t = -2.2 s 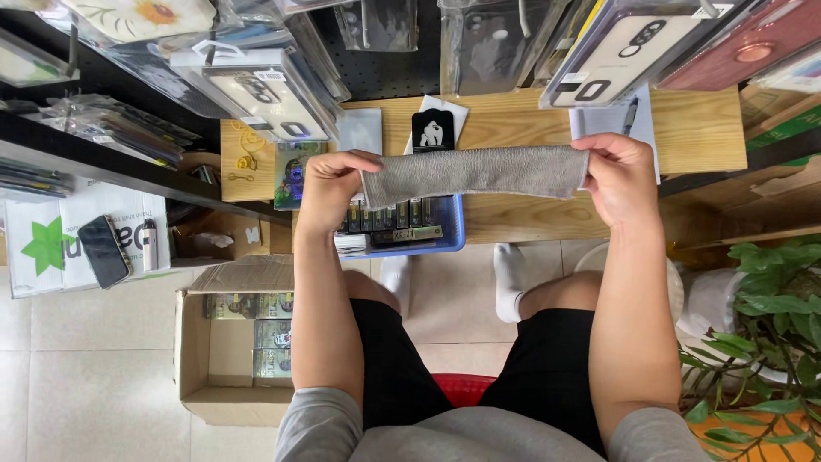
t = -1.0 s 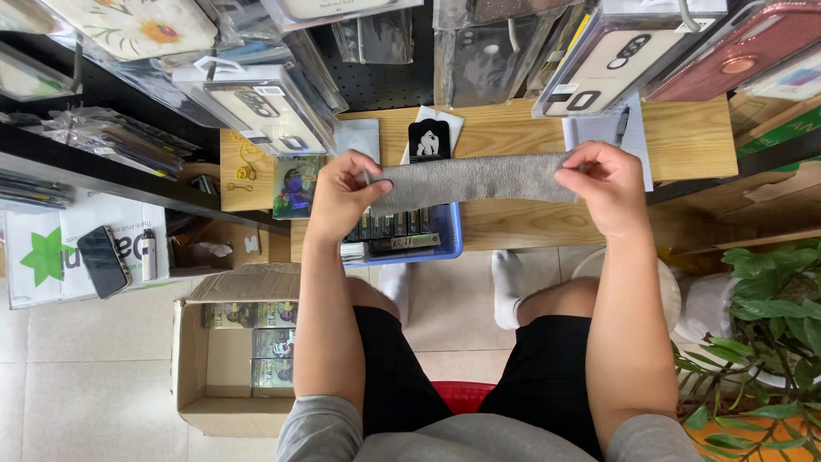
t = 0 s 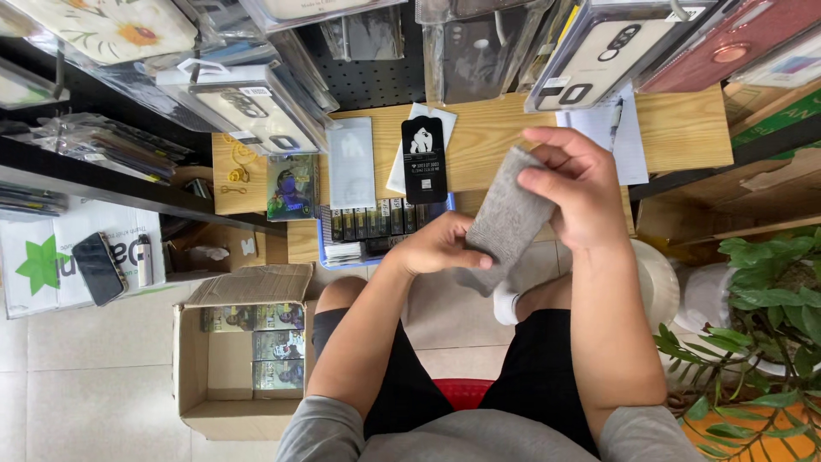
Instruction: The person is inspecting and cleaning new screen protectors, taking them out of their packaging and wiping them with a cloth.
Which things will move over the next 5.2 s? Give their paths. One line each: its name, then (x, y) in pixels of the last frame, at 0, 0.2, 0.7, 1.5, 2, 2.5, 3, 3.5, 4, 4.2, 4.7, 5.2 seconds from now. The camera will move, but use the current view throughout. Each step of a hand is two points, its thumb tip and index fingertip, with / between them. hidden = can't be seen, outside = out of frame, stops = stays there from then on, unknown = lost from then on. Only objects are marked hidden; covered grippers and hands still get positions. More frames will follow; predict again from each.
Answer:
gray cleaning cloth: (504, 222) (505, 209) (451, 214) (446, 213) (440, 205) (446, 202) (438, 188) (436, 197) (427, 194) (443, 200) (483, 181) (491, 170)
black screen protector with gorilla print: (423, 159) (423, 159) (423, 159) (423, 159) (423, 159) (423, 159) (423, 159) (423, 159) (423, 159) (423, 159) (430, 146) (451, 145)
left hand: (487, 271)/(500, 252) (486, 260)/(496, 248) (446, 213)/(458, 195) (444, 204)/(449, 193) (435, 183)/(403, 159) (440, 182)/(430, 165) (430, 175)/(415, 153) (434, 164)/(431, 171) (407, 161)/(413, 169) (417, 164)/(425, 178) (448, 182)/(402, 142) (448, 197)/(405, 142)
right hand: (515, 179)/(523, 134) (525, 151)/(540, 113) (474, 182)/(469, 178) (473, 192)/(448, 172) (454, 194)/(444, 198) (448, 189)/(441, 191) (441, 185)/(432, 184) (431, 210)/(432, 190) (426, 227)/(432, 211) (436, 205)/(440, 197) (478, 180)/(490, 184) (485, 166)/(495, 170)

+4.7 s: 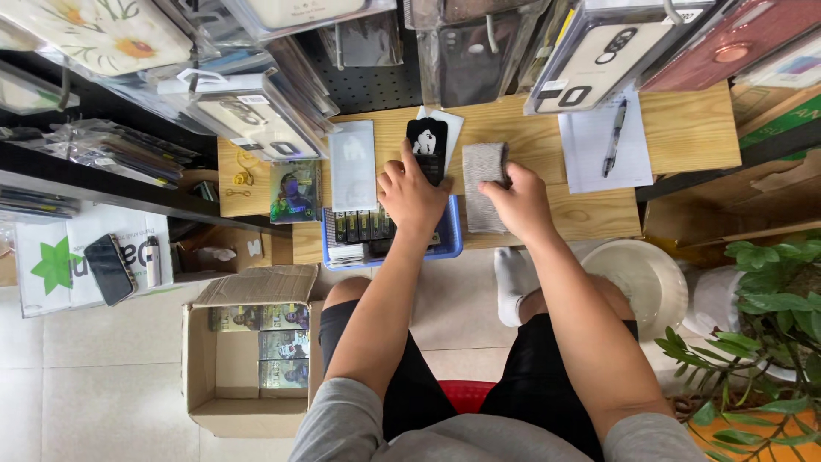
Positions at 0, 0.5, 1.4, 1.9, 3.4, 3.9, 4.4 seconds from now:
gray cleaning cloth: (484, 184) (492, 173) (520, 131) (514, 139) (466, 201) (478, 193) (481, 177)
black screen protector with gorilla print: (427, 150) (444, 151) (502, 193) (492, 226) (409, 180) (430, 186) (434, 189)
left hand: (449, 184)/(403, 145) (448, 199)/(405, 145) (489, 248)/(469, 181) (457, 197)/(515, 231) (387, 174)/(441, 156) (417, 179)/(462, 164) (426, 181)/(469, 164)
right hand: (479, 183)/(491, 187) (486, 169)/(495, 173) (517, 128)/(508, 125) (512, 143)/(513, 134) (467, 182)/(471, 175) (495, 164)/(491, 169) (492, 144)/(492, 156)

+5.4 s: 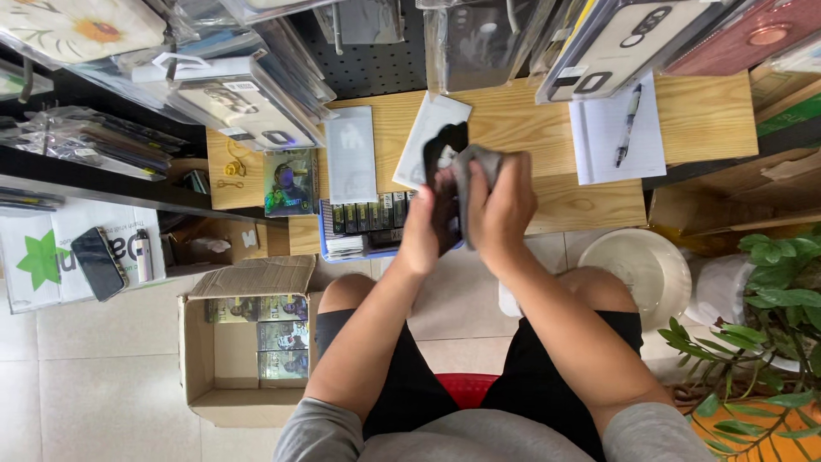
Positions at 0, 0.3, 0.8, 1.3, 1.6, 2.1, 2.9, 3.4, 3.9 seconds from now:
gray cleaning cloth: (471, 182) (480, 166) (455, 189) (422, 222) (410, 246) (526, 136) (461, 169) (437, 201) (414, 236)
black screen protector with gorilla print: (444, 187) (465, 220) (457, 208) (426, 182) (398, 174) (457, 190) (436, 170) (403, 162) (380, 161)
left hand: (425, 181)/(465, 162) (462, 199)/(483, 183) (437, 192)/(468, 190) (388, 178)/(453, 161) (355, 163)/(436, 151) (426, 167)/(481, 169) (413, 169)/(444, 167) (363, 159)/(433, 147) (333, 150)/(411, 132)
right hand: (472, 163)/(492, 168) (482, 147)/(501, 149) (461, 175)/(469, 178) (432, 212)/(433, 210) (418, 236)/(417, 237) (528, 133)/(533, 135) (429, 207)/(418, 193) (404, 255)/(389, 235) (430, 248)/(425, 238)

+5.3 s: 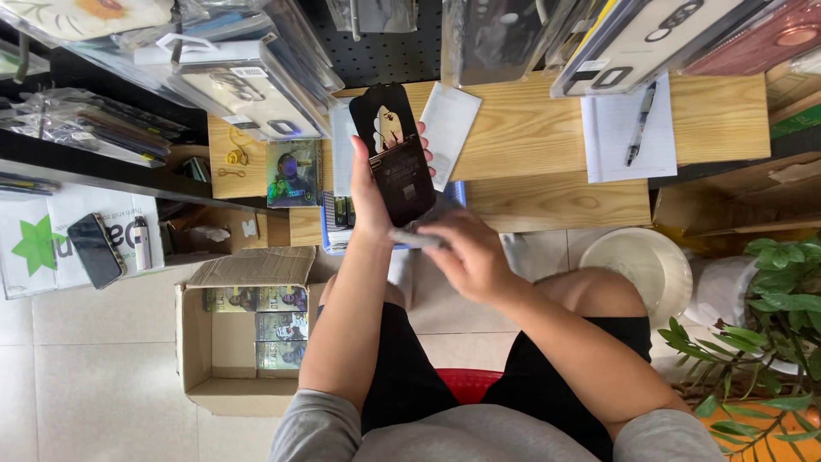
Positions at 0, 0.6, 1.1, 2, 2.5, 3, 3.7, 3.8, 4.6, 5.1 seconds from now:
gray cleaning cloth: (421, 235) (437, 244) (486, 211) (484, 168) (452, 197) (422, 245) (438, 202) (443, 203) (448, 204) (480, 202)
black screen protector with gorilla print: (394, 154) (384, 168) (416, 176) (461, 217) (441, 211) (411, 192) (405, 172) (404, 172) (422, 168) (441, 166)
left hand: (350, 138)/(425, 127) (331, 154)/(402, 131) (420, 155)/(424, 133) (475, 184)/(464, 160) (447, 167)/(444, 164) (398, 136)/(410, 150) (366, 134)/(406, 157) (357, 134)/(404, 154) (418, 135)/(397, 138) (402, 149)/(418, 135)
right hand: (429, 240)/(422, 229) (439, 247)/(447, 245) (496, 184)/(499, 185) (487, 178)/(480, 162) (463, 208)/(445, 201) (439, 253)/(424, 257) (446, 213)/(430, 209) (449, 210)/(435, 206) (456, 196)/(450, 184) (477, 180)/(478, 168)

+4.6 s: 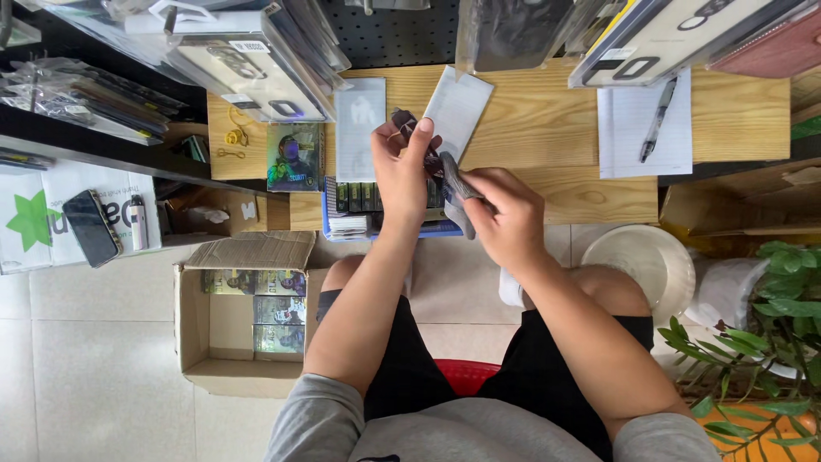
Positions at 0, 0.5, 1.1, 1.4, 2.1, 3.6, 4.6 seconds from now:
gray cleaning cloth: (457, 195) (489, 195) (488, 192) (482, 185) (450, 202) (556, 146) (490, 161)
black screen protector with gorilla print: (430, 157) (450, 155) (460, 165) (447, 163) (440, 149) (477, 196) (466, 183)
left hand: (428, 122)/(405, 124) (411, 135)/(427, 121) (446, 141)/(468, 112) (433, 139)/(451, 108) (438, 140)/(424, 102) (430, 153)/(504, 156) (438, 161)/(477, 151)
right hand: (465, 188)/(459, 175) (486, 171)/(488, 158) (484, 165)/(491, 155) (486, 164)/(492, 155) (467, 210)/(447, 200) (587, 144)/(596, 126) (458, 187)/(448, 169)

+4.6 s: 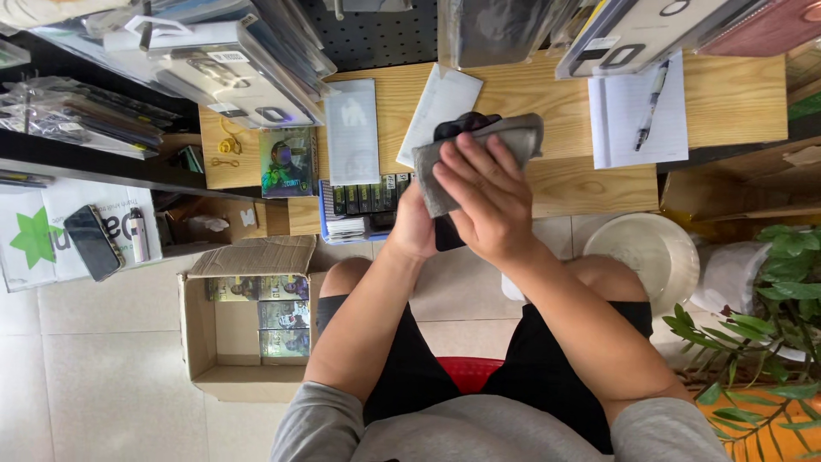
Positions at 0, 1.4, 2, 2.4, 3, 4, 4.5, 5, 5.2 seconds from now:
gray cleaning cloth: (475, 157) (504, 153) (498, 132) (435, 184) (473, 180) (481, 163) (470, 152) (417, 209) (404, 237)
black screen protector with gorilla print: (455, 180) (433, 166) (460, 181) (436, 147) (425, 161) (444, 168) (459, 191) (431, 160) (410, 153)
left hand: (426, 159)/(465, 147) (398, 137)/(462, 130) (439, 151)/(464, 124) (401, 139)/(461, 128) (388, 136)/(451, 125) (413, 145)/(443, 99) (447, 152)/(473, 123) (387, 126)/(455, 118) (361, 118)/(423, 113)
right hand: (445, 184)/(433, 166) (506, 131)/(511, 119) (503, 124)/(503, 116) (442, 187)/(427, 176) (478, 164)/(483, 161) (478, 149)/(496, 152) (469, 146)/(482, 137) (423, 200)/(418, 198) (419, 225)/(404, 224)

